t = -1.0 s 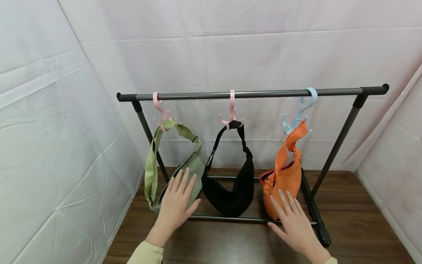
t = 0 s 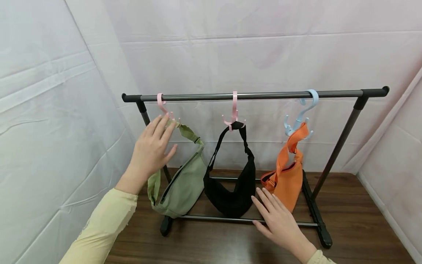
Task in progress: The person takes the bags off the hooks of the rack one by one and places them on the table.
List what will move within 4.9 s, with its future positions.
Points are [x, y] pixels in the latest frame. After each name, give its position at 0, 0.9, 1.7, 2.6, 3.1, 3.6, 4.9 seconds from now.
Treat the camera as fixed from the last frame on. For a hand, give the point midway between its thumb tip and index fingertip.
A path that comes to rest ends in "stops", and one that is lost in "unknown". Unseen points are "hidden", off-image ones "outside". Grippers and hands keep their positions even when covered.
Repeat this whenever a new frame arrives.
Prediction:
green shoulder bag: [181, 189] [181, 189] [181, 189] [181, 189] [181, 189] [183, 187] [188, 182]
left hand: [174, 133] [164, 104] stops
right hand: [245, 205] [243, 209] [231, 205] [199, 154] [185, 131] [179, 126] [177, 111]

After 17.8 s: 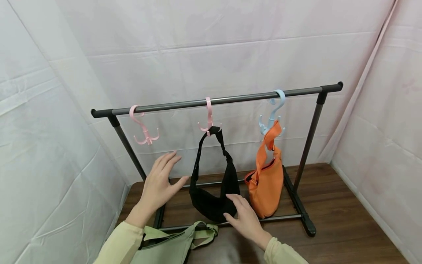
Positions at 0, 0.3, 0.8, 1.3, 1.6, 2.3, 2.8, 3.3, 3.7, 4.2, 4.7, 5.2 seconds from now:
left hand: [182, 166] [196, 148] [208, 117] [210, 109] stops
right hand: [220, 201] [222, 199] [222, 199] [224, 200] [225, 199] [221, 171] [218, 158] [219, 139] [217, 128] [215, 129] [216, 132] [219, 127]

